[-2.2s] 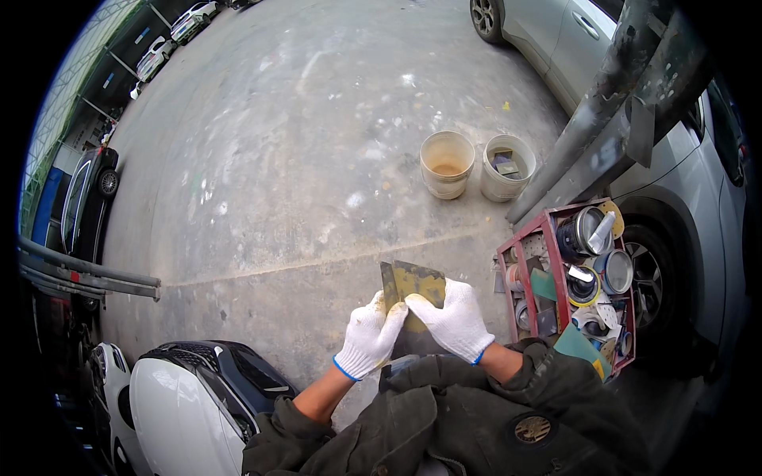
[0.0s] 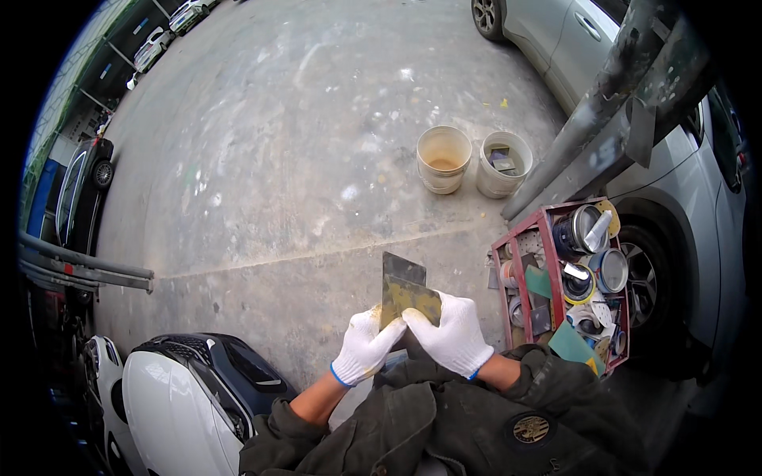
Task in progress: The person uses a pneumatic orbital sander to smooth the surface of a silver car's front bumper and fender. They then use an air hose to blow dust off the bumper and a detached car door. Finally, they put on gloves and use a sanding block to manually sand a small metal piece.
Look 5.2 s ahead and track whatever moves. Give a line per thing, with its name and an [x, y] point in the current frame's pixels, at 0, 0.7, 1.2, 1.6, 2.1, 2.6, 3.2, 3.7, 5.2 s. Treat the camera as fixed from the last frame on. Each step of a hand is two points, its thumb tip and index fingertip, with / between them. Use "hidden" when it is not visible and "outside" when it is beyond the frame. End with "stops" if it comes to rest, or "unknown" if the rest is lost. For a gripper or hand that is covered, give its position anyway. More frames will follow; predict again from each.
yellow-stained metal putty scraper: [412, 312] [409, 310] [425, 291] [426, 267] [400, 305] [389, 300] [394, 304] [413, 295] [417, 295]
dark metal scraper blade: [400, 276] [413, 278] [401, 324] [404, 294] [389, 307] [373, 320] [415, 271] [415, 266] [410, 284]
left hand: [401, 323]/[404, 314] [408, 331]/[407, 308] [403, 327]/[407, 309] [413, 308]/[400, 276] [386, 324]/[371, 289] [389, 335]/[393, 311] [399, 332]/[404, 303] [396, 303]/[396, 284] [404, 309]/[402, 300]
right hand: [411, 313]/[414, 300] [410, 314]/[414, 303] [418, 285]/[417, 261] [424, 252]/[422, 240] [389, 303]/[394, 294] [375, 296]/[384, 285] [390, 311]/[397, 299] [407, 296]/[410, 280] [417, 300]/[420, 292]

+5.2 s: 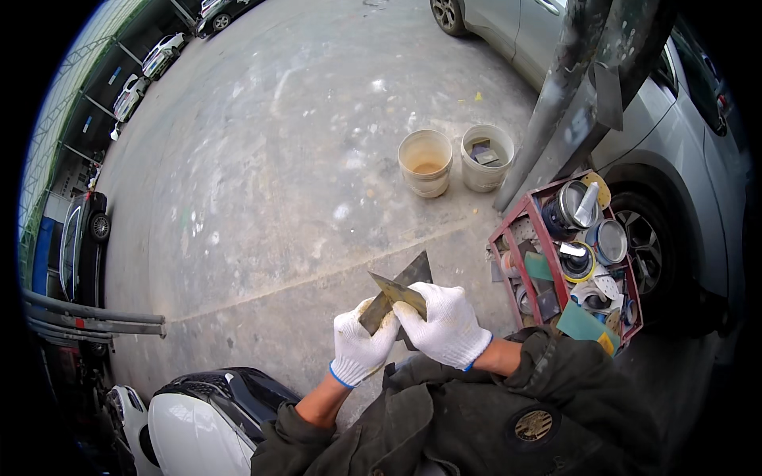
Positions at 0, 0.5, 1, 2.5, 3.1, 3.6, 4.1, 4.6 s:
yellow-stained metal putty scraper: [402, 300] [411, 288] [422, 289] [408, 298] [423, 292] [403, 275] [398, 291] [396, 281]
dark metal scraper blade: [396, 290] [386, 314] [384, 307] [370, 309] [371, 293] [382, 311] [380, 313] [374, 302]
left hand: [394, 316]/[392, 307] [393, 315]/[397, 312] [364, 297]/[372, 294] [390, 320]/[390, 313] [369, 297]/[377, 307] [379, 308]/[383, 289] [384, 327]/[388, 304] [378, 322]/[380, 297]
right hand: [402, 305]/[406, 297] [402, 286]/[404, 277] [413, 287]/[413, 273] [403, 295]/[406, 288] [415, 282]/[414, 274] [402, 274]/[402, 247] [397, 286]/[402, 275] [394, 277]/[402, 270]

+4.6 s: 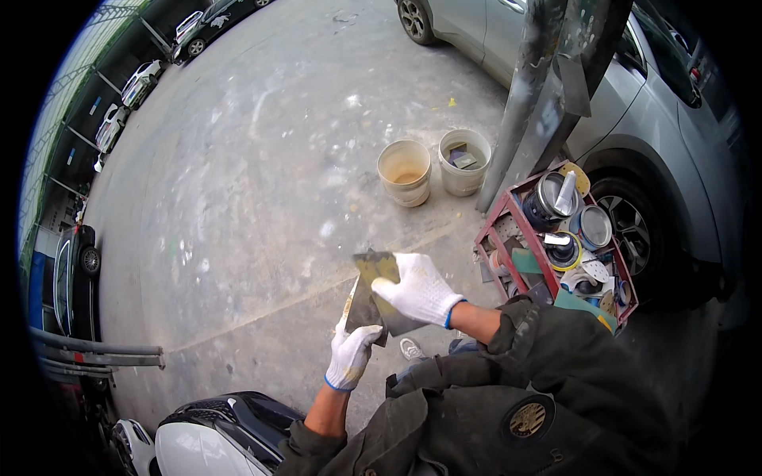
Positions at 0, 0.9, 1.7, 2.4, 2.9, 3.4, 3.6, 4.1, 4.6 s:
yellow-stained metal putty scraper: [383, 286] [377, 311] [383, 296] [380, 293] [381, 297] [415, 266] [412, 267] [390, 291] [411, 274]
dark metal scraper blade: [364, 309] [379, 275] [331, 293] [375, 328] [383, 349] [377, 302] [381, 304] [370, 315] [367, 289]
left hand: [371, 328]/[370, 304] [370, 325]/[373, 294] [344, 288]/[327, 273] [369, 312]/[362, 294] [381, 324]/[382, 321] [386, 331]/[379, 296] [393, 338]/[389, 318] [379, 339]/[378, 315] [368, 319]/[372, 293]
right hand: [381, 282]/[388, 275] [368, 313]/[373, 303] [371, 281]/[380, 263] [373, 295]/[375, 283] [379, 300]/[380, 283] [402, 254]/[402, 243] [399, 256]/[401, 243] [379, 298]/[386, 285] [398, 269]/[399, 255]

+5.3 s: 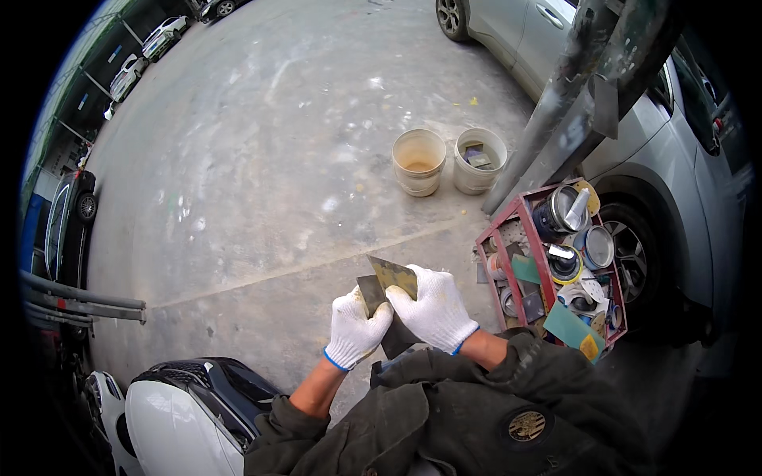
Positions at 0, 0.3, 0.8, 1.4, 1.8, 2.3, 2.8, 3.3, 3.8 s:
yellow-stained metal putty scraper: [399, 286] [389, 281] [421, 276] [417, 297] [411, 287] [415, 291] [417, 282] [417, 292] [416, 297]
dark metal scraper blade: [386, 317] [392, 334] [400, 283] [386, 278] [392, 327] [382, 269] [390, 321] [388, 277] [389, 290]
left hand: [387, 302]/[386, 289] [385, 305]/[385, 310] [399, 277]/[403, 261] [399, 279]/[385, 263] [398, 303]/[397, 292] [397, 283]/[383, 265] [398, 297]/[395, 291] [399, 292]/[390, 272] [398, 307]/[390, 289]
right hand: [394, 287]/[399, 276] [387, 281]/[390, 268] [417, 255]/[405, 254] [409, 278]/[414, 268] [404, 279]/[406, 267] [409, 273]/[413, 268] [406, 270]/[410, 259] [409, 280]/[412, 274] [410, 285]/[414, 276]

